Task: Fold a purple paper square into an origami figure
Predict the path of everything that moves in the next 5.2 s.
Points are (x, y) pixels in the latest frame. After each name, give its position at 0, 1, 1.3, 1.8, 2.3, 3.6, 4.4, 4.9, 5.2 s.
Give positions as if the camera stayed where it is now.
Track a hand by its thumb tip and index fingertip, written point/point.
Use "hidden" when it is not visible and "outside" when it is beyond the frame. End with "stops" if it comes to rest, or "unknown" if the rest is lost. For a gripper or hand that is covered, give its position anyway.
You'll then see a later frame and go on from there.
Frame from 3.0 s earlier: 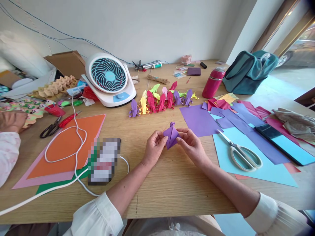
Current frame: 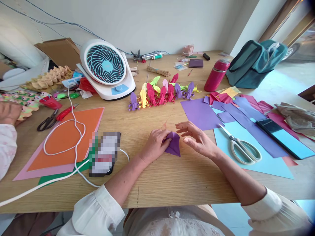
folded purple origami paper: (173, 144) (169, 140) (168, 139) (166, 141) (175, 136) (178, 132) (181, 140) (179, 135) (181, 134)
left hand: (171, 139)/(172, 138) (168, 130)/(167, 136) (167, 128)/(166, 133) (164, 126)/(166, 129) (173, 124)/(167, 119) (180, 125)/(179, 126) (188, 140)/(184, 137) (191, 143)/(187, 130) (189, 142)/(185, 125)
right hand: (182, 139)/(177, 130) (174, 143)/(171, 136) (174, 144)/(170, 137) (172, 145)/(168, 138) (178, 135)/(179, 128) (186, 136)/(183, 121) (189, 144)/(185, 143) (186, 135)/(187, 137) (190, 139)/(187, 136)

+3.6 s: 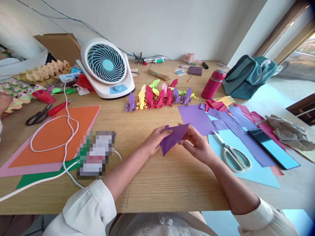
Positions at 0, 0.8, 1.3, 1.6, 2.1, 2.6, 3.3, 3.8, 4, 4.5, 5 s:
folded purple origami paper: (173, 136) (176, 145) (174, 140) (176, 139) (175, 139) (174, 133) (177, 130) (176, 135) (174, 144) (176, 142) (171, 146)
left hand: (176, 130)/(175, 130) (183, 144)/(179, 142) (185, 148)/(182, 135) (183, 147)/(181, 130) (182, 148)/(180, 130) (184, 140)/(175, 130) (184, 134)/(173, 128) (175, 127)/(179, 121) (180, 136)/(185, 132) (179, 131)/(180, 135) (178, 128)/(175, 127)
right hand: (181, 141)/(179, 126) (184, 149)/(180, 147) (181, 140)/(182, 142) (184, 144)/(182, 140) (192, 144)/(189, 145) (195, 133)/(193, 132) (190, 128)/(187, 125) (188, 133)/(185, 129) (184, 138)/(181, 133) (183, 134)/(181, 136) (177, 138)/(169, 140)

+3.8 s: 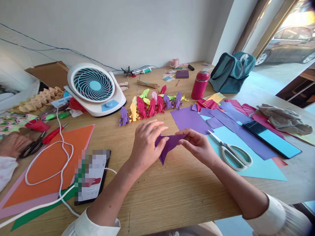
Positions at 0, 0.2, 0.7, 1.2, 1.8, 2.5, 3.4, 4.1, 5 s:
folded purple origami paper: (168, 144) (167, 154) (169, 151) (165, 156) (162, 170) (163, 165) (165, 152) (168, 148) (167, 147)
left hand: (166, 136)/(169, 129) (173, 144)/(177, 139) (171, 140)/(172, 143) (169, 137)/(166, 136) (173, 144)/(175, 142) (175, 150)/(175, 147) (174, 147)/(179, 145) (174, 146)/(176, 145) (174, 143)/(175, 145)
right hand: (179, 141)/(177, 135) (176, 147)/(173, 141) (174, 142)/(173, 143) (169, 146)/(163, 150) (179, 144)/(176, 145) (179, 143)/(177, 143) (178, 143)/(177, 143) (179, 141)/(178, 143) (181, 140)/(181, 143)

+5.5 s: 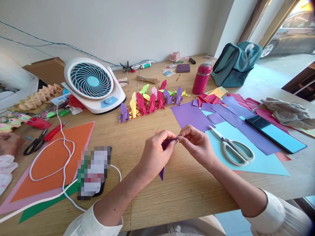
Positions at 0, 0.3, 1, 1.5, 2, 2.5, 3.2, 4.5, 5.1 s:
folded purple origami paper: (165, 147) (166, 146) (170, 158) (165, 166) (171, 166) (161, 163) (171, 166) (164, 150) (168, 155)
left hand: (174, 141)/(176, 143) (174, 142)/(176, 142) (171, 142)/(168, 142) (171, 150)/(172, 152) (174, 148)/(172, 150) (168, 157)/(170, 155) (175, 151)/(172, 152) (171, 148)/(165, 143) (174, 153)/(168, 147)
right hand: (178, 138)/(181, 140) (179, 138)/(183, 142) (180, 153)/(173, 152) (178, 163)/(171, 164) (176, 168)/(171, 164) (176, 168)/(172, 167) (173, 158)/(172, 156) (175, 156)/(171, 155) (175, 152)/(176, 154)

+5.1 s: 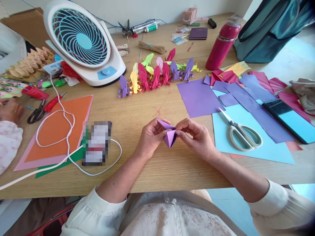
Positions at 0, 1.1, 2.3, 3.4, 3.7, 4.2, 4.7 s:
folded purple origami paper: (169, 134) (171, 133) (172, 133) (171, 135) (169, 135) (168, 136) (171, 140)
left hand: (176, 132)/(170, 126) (169, 129)/(175, 125) (173, 133)/(182, 125) (170, 138)/(179, 130) (175, 147)/(176, 149) (177, 148)/(176, 149) (169, 141)/(171, 140)
right hand: (177, 131)/(178, 134) (177, 131)/(182, 132) (179, 133)/(174, 132) (178, 131)/(176, 133) (179, 136)/(175, 139) (176, 139)/(171, 137) (180, 139)/(171, 136)

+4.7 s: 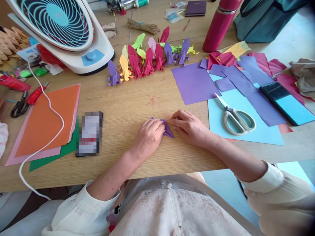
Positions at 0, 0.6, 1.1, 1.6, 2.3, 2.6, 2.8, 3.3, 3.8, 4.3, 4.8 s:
left hand: (163, 129)/(166, 128) (157, 130)/(168, 123) (164, 132)/(167, 123) (166, 130)/(166, 122) (164, 132)/(167, 121) (163, 132)/(167, 122) (164, 131)/(167, 121) (166, 137)/(170, 126) (168, 132)/(170, 127) (166, 128)/(161, 123) (176, 125)/(172, 122)
right hand: (174, 126)/(165, 124) (177, 134)/(166, 133) (178, 136)/(168, 134) (174, 133)/(169, 130) (185, 136)/(170, 134) (184, 137)/(171, 133) (183, 139)/(171, 134) (184, 141)/(174, 138) (185, 143)/(174, 139) (187, 141)/(176, 138) (181, 124)/(179, 125)

